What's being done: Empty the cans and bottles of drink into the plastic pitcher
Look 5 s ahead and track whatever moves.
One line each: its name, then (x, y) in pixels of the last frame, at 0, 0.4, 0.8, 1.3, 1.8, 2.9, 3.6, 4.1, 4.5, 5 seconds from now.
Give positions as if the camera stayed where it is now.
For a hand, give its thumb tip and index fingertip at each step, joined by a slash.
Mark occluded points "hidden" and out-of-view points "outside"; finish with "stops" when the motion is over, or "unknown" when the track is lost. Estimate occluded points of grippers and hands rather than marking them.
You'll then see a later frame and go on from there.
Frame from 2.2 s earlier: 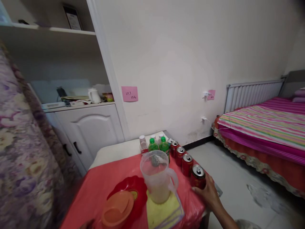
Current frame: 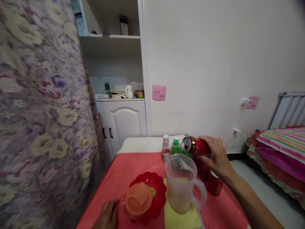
right hand: (201, 153)/(199, 139) (202, 153)/(197, 139) (203, 152)/(198, 139) (202, 153)/(197, 140) (203, 153)/(197, 140) (203, 151)/(196, 138) (202, 151)/(196, 138) (204, 149)/(197, 137) stops

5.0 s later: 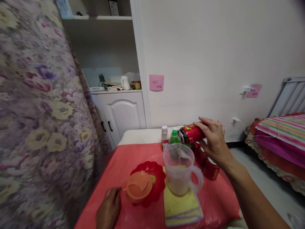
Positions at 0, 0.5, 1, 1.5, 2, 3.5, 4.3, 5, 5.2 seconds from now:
red drink can with black rim: (192, 134) (193, 133) (193, 132) (192, 132) (192, 132) (183, 136) (179, 133) (180, 144) (180, 144)
right hand: (202, 136)/(194, 124) (202, 136)/(194, 124) (202, 136)/(194, 123) (201, 135)/(193, 123) (200, 135)/(191, 123) (192, 135)/(181, 129) (192, 131)/(177, 125) (185, 143)/(176, 136) (185, 144)/(175, 136)

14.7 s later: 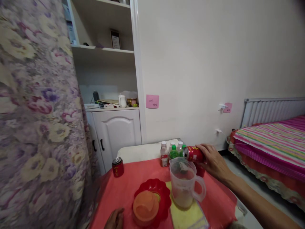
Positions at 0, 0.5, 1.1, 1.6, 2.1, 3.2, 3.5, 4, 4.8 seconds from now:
red drink can with yellow lettering: (194, 154) (194, 153) (193, 152) (193, 152) (193, 149) (193, 148) stops
right hand: (199, 159)/(195, 147) (200, 157)/(195, 146) (199, 155)/(193, 145) (200, 154)/(193, 144) (201, 152)/(194, 142) (199, 150)/(193, 140) stops

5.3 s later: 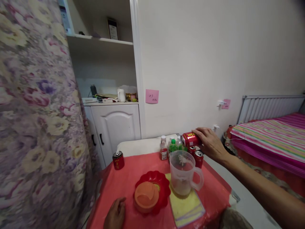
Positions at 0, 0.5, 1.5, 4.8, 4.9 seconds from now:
red drink can with yellow lettering: (192, 139) (191, 141) (188, 142) (189, 154) (188, 152)
right hand: (199, 140)/(192, 131) (198, 141)/(192, 133) (195, 142)/(189, 134) (190, 150)/(182, 146) (191, 151)/(183, 146)

